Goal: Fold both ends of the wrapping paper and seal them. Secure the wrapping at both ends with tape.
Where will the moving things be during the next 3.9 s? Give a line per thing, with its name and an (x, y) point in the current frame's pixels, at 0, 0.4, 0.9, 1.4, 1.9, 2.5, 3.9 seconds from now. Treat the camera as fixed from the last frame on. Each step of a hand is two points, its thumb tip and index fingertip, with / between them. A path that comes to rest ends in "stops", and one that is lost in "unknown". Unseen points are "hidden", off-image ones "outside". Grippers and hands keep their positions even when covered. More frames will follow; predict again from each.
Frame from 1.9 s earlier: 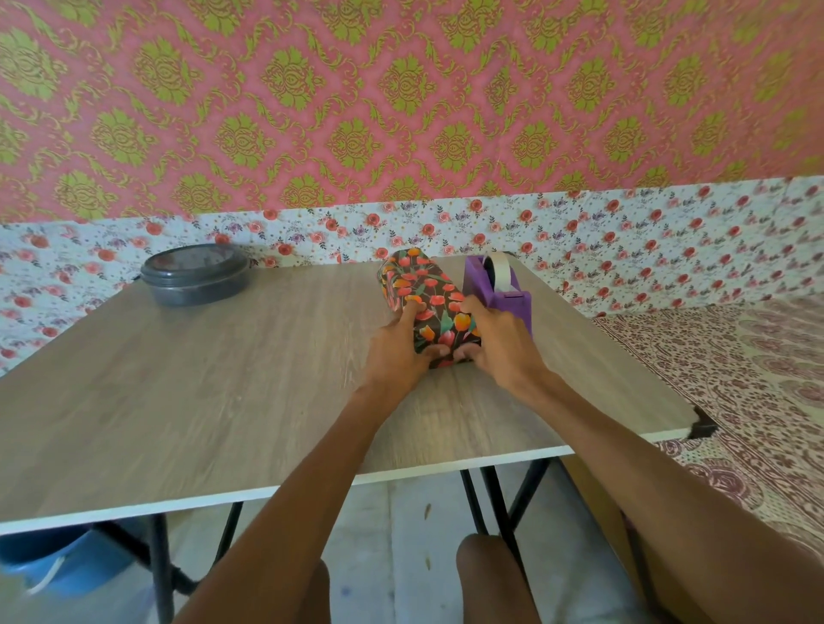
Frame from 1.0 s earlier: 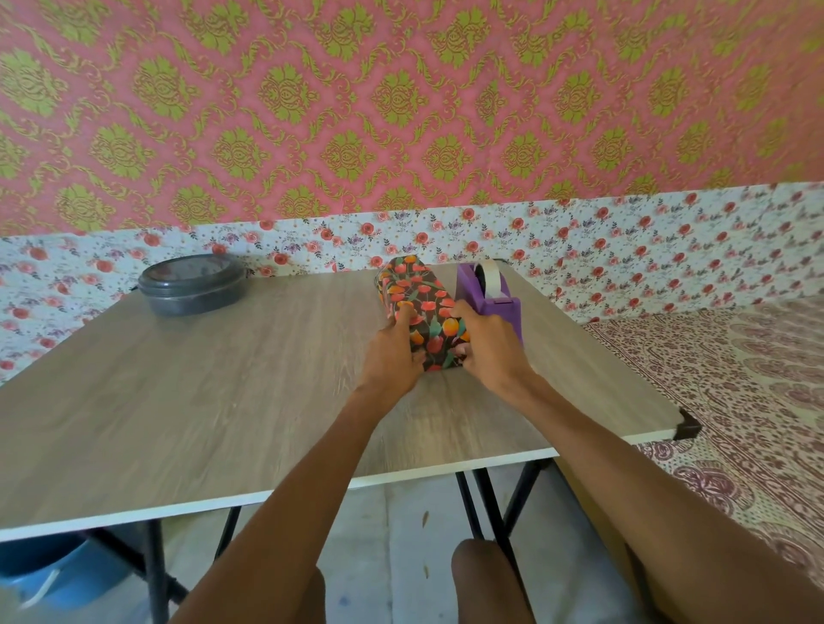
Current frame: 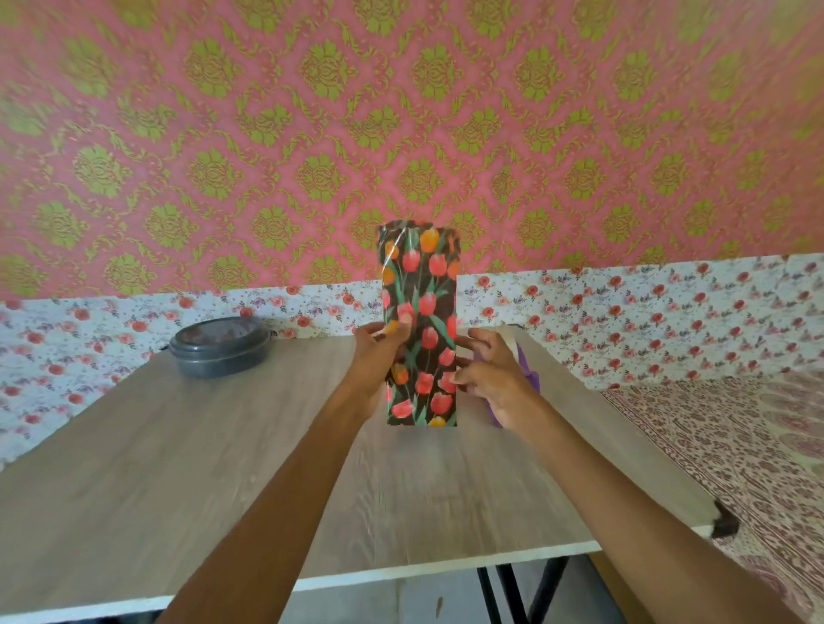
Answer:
box wrapped in tulip-print paper: (420, 324) (410, 319) (403, 354) (411, 394) (407, 402) (405, 402) (421, 398)
left hand: (412, 316)/(399, 330) (339, 287)/(397, 309) (364, 313)/(405, 325) (414, 394)/(390, 362) (379, 434)/(391, 412) (374, 441)/(388, 423) (398, 417)/(409, 389)
right hand: (445, 378)/(463, 339) (446, 334)/(441, 333) (427, 323)/(412, 330) (426, 371)/(422, 360) (434, 429)/(415, 404) (432, 439)/(424, 423) (460, 423)/(458, 401)

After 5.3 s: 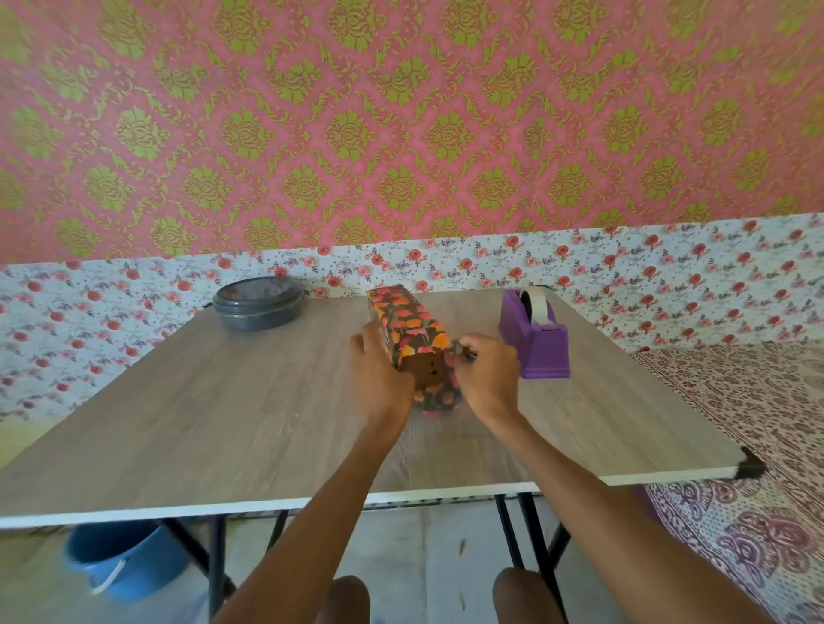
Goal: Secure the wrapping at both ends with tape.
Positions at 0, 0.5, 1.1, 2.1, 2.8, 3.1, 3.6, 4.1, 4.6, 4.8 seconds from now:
box wrapped in tulip-print paper: (412, 341) (407, 337) (410, 340) (401, 358) (399, 329) (435, 305) (450, 303) (445, 296) (452, 296) (443, 294)
left hand: (404, 368)/(382, 328) (399, 346)/(410, 332) (403, 349)/(408, 341) (355, 366)/(374, 343) (386, 273)/(422, 278) (401, 271)/(407, 269) (388, 329)/(403, 279) (432, 334)/(413, 279) (435, 336)/(419, 281) (432, 324)/(412, 278)
right hand: (454, 349)/(451, 355) (446, 368)/(441, 368) (448, 378)/(453, 378) (450, 350)/(423, 331) (427, 341)/(421, 274) (447, 337)/(454, 284) (449, 343)/(458, 296) (498, 297)/(489, 260) (528, 250)/(508, 246) (487, 337)/(491, 270)

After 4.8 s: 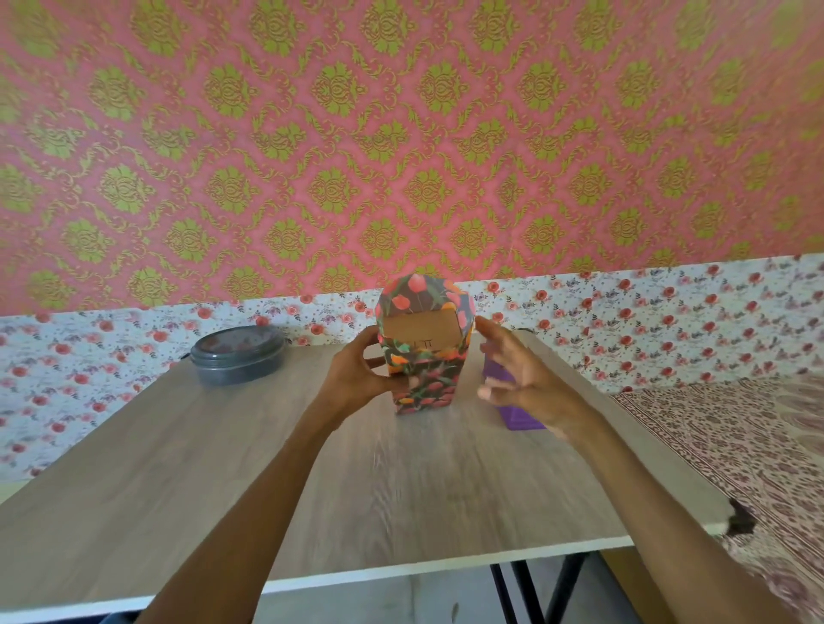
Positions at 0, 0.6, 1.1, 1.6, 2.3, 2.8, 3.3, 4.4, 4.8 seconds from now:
left hand: (415, 380)/(393, 333) (426, 339)/(402, 322) (406, 331)/(402, 324) (406, 324)/(409, 328) (416, 329)/(412, 324) (400, 329)/(412, 334) (434, 383)/(405, 327) stops
right hand: (470, 393)/(471, 325) (439, 328)/(444, 320) (441, 330)/(454, 323) (446, 326)/(456, 321) (447, 325)/(460, 320) (451, 323)/(460, 318) (458, 313)/(458, 317) (452, 315)/(451, 302) (452, 316)/(451, 320)

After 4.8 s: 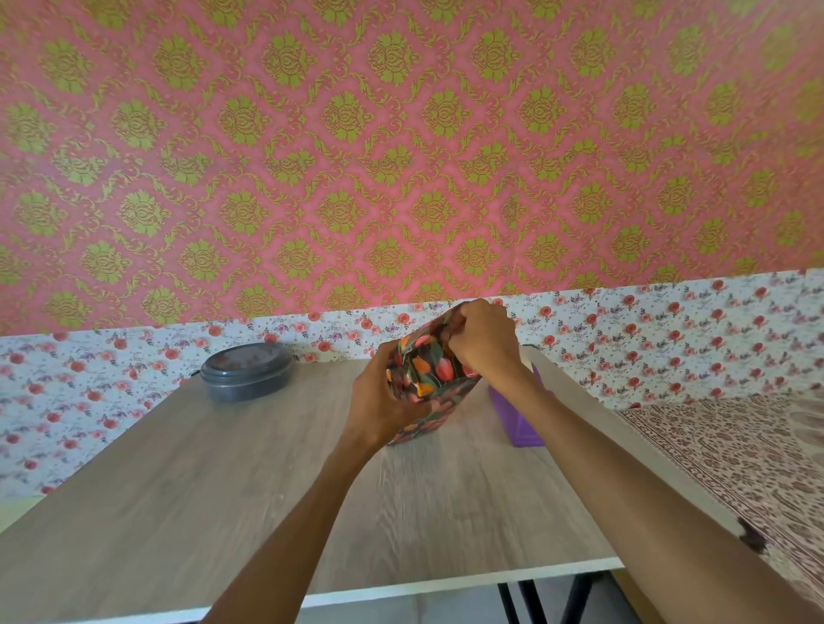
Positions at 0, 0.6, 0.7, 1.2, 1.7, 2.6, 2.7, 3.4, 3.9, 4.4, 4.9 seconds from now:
box wrapped in tulip-print paper: (429, 374) (426, 367) (427, 366) (403, 362) (410, 373) (428, 373) (431, 373) (442, 377) (442, 373) (472, 397) (451, 406)
left hand: (441, 404)/(413, 348) (435, 389)/(403, 349) (441, 388)/(409, 352) (434, 364)/(370, 339) (410, 340)/(388, 336) (418, 358)/(413, 350) (422, 358)/(413, 353) (453, 376)/(426, 366) (448, 366)/(424, 373) (462, 393)/(428, 358) (435, 405)/(421, 371)
right hand: (456, 334)/(455, 338) (445, 355)/(443, 311) (435, 367)/(430, 316) (439, 334)/(472, 291) (430, 331)/(425, 322) (441, 366)/(447, 357) (445, 369)/(450, 363) (454, 370)/(457, 378) (480, 404)/(474, 393) (486, 395)/(493, 403) (475, 413)/(478, 421)

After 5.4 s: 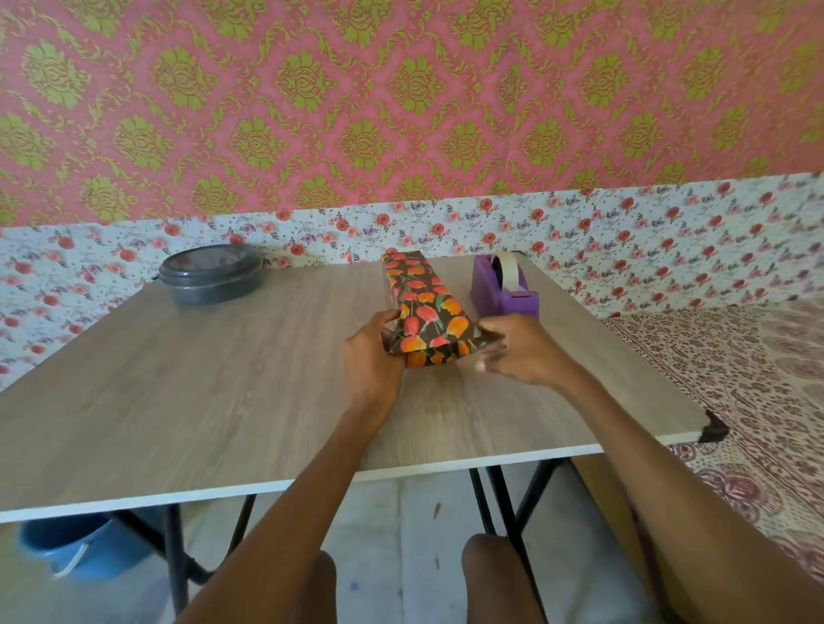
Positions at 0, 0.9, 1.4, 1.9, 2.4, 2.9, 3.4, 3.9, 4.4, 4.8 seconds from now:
box wrapped in tulip-print paper: (426, 310) (423, 308) (425, 309) (427, 311) (427, 310) (428, 279) (417, 257) stops
piece of clear tape: hidden hidden hidden hidden hidden hidden hidden (497, 170) (450, 206) (437, 219)
left hand: (408, 342)/(398, 313) (411, 340)/(404, 296) (408, 343)/(401, 295) (405, 340)/(402, 295) (410, 338)/(407, 294) (406, 266)/(391, 240) (410, 216)/(398, 216) (404, 217)/(400, 222) (404, 213)/(398, 216) (405, 214)/(391, 213)
right hand: (477, 372)/(467, 345) (509, 288)/(512, 287) (532, 277)/(528, 282) (520, 323)/(525, 319) (479, 371)/(486, 296) (444, 277)/(520, 230) (445, 222)/(533, 174) (494, 185)/(516, 164) (456, 209)/(456, 210) (450, 215)/(440, 215)

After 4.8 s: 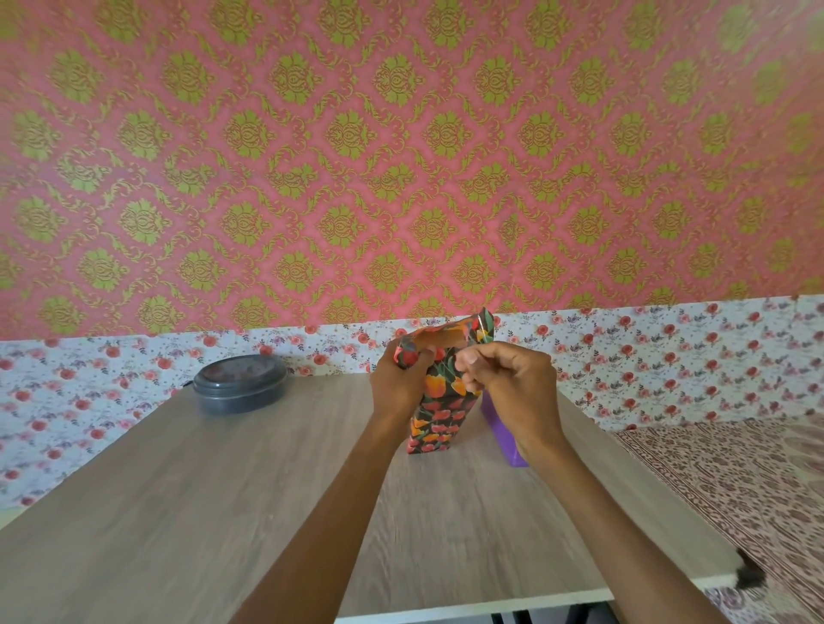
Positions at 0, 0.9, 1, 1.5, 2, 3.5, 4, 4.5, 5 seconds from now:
piece of clear tape: (458, 356) (482, 332) (481, 330) (479, 327) (478, 328) (462, 333) (476, 327) hidden hidden
right hand: (469, 353)/(461, 353) (487, 340)/(479, 347) (484, 344)/(479, 337) (490, 327)/(472, 355) (475, 353)/(475, 341) (470, 360)/(465, 340) (472, 342)/(486, 315) (455, 336)/(469, 335) (455, 352)/(464, 357)

